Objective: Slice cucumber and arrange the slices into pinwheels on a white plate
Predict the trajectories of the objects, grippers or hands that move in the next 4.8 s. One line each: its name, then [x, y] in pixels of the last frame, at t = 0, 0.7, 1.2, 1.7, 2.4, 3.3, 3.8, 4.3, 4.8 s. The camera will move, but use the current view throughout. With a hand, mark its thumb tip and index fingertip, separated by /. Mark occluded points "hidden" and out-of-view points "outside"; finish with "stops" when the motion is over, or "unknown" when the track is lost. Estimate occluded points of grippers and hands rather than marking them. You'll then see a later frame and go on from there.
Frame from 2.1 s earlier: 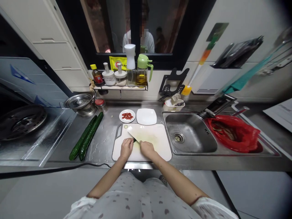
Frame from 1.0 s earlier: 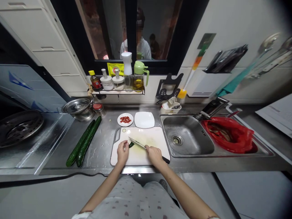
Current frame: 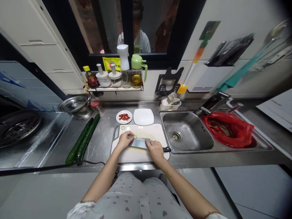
kitchen knife with black handle: [146, 144] [151, 145] [151, 145] [151, 145] [149, 141] [139, 143] [138, 145] stops
thin round cucumber slice: [135, 137] [124, 127] stops
left hand: [134, 136]/[134, 136] [122, 128]/[123, 126] [122, 128]/[123, 126] [122, 128]/[124, 127] [128, 141]/[129, 141] [130, 143]/[132, 141] stops
right hand: [149, 146]/[146, 140] [155, 149]/[153, 142] [155, 149]/[153, 142] [155, 149]/[153, 142] [153, 145]/[151, 141] [142, 145]/[142, 145] [141, 146]/[141, 146] [141, 147]/[141, 146] [143, 148]/[142, 148]

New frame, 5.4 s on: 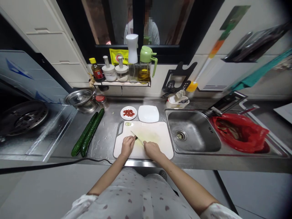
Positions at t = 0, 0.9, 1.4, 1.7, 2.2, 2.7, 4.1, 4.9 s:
kitchen knife with black handle: [142, 143] [141, 143] [141, 142] [140, 140] [141, 141] [139, 140] stops
right hand: [147, 146]/[145, 145] [147, 147]/[144, 145] [146, 145]/[143, 144] [144, 144]/[142, 143] [145, 145]/[143, 144] [143, 143]/[141, 142] stops

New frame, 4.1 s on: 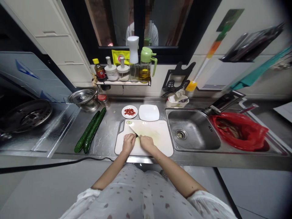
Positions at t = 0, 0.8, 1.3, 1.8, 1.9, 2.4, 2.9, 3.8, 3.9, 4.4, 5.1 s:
kitchen knife with black handle: [139, 136] [139, 136] [141, 138] [147, 142] [148, 141] [147, 140] [148, 140] [153, 140] [153, 140] [153, 141] [154, 139]
thin round cucumber slice: [141, 136] [141, 136] [142, 137] [141, 136] [141, 136] [139, 135] [139, 134] [131, 123] stops
left hand: [135, 137]/[137, 136] [135, 137]/[137, 136] [135, 137]/[136, 136] [134, 137]/[136, 135] [134, 137]/[135, 135] [129, 130]/[129, 129] [139, 134]/[138, 133] [131, 122]/[130, 123] [131, 122]/[130, 122] [131, 122]/[130, 122] [131, 130]/[131, 128]
right hand: [143, 139]/[141, 138] [143, 140]/[141, 138] [144, 140]/[142, 139] [150, 144]/[150, 144] [150, 144]/[150, 144] [150, 142]/[149, 141] [151, 141]/[149, 137] [155, 144]/[155, 140] [155, 143]/[155, 140] [157, 144]/[155, 140] [156, 141]/[154, 139]

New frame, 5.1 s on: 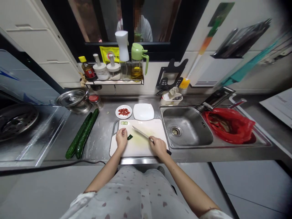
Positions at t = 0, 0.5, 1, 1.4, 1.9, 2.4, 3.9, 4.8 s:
kitchen knife with black handle: [149, 138] [142, 137] [138, 140] [138, 141] [138, 140] [138, 140] [135, 139] [135, 138]
left hand: [125, 130]/[126, 129] [129, 137]/[130, 135] stops
right hand: [151, 141]/[150, 139] [143, 139]/[144, 141] [140, 142]/[141, 141] [140, 142]/[141, 142] [140, 142]/[141, 142] [141, 143]/[140, 143] [140, 142]/[137, 142] [138, 141]/[136, 140]

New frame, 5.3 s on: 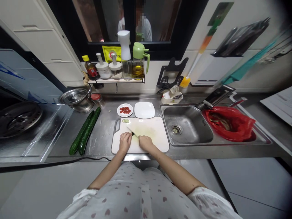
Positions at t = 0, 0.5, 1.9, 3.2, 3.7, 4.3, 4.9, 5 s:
kitchen knife with black handle: [137, 137] [137, 136] [134, 133] [147, 135] [148, 136] [150, 137] stops
thin round cucumber slice: hidden [137, 134] [137, 134] [139, 132] [139, 133] [133, 126] [129, 121] [129, 121]
left hand: [131, 135]/[133, 134] [131, 135]/[133, 134] [131, 135]/[133, 134] [125, 126]/[124, 122] [139, 132]/[139, 132] unknown
right hand: [142, 140]/[140, 140] [141, 139]/[138, 139] [137, 136]/[136, 135] [152, 137]/[148, 131] [151, 138]/[147, 132] [153, 139]/[150, 133] [155, 140]/[153, 134] [155, 140]/[153, 134]

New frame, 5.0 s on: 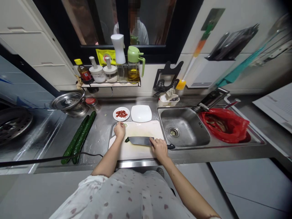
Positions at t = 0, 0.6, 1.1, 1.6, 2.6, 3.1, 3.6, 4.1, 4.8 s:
kitchen knife with black handle: [149, 142] [150, 141] [148, 139] [141, 140] [136, 143] [136, 143] [136, 144] [135, 143] [134, 143]
left hand: [122, 126]/[123, 124] [122, 126]/[122, 125] [125, 137]/[126, 137] [128, 140]/[129, 138] stops
right hand: [153, 145]/[150, 138] [153, 144]/[151, 138] [152, 142]/[149, 137] [142, 142]/[143, 142] [138, 145]/[139, 145] [138, 146]/[139, 145] [139, 147]/[139, 147] [139, 146]/[137, 146] [139, 146]/[136, 145]

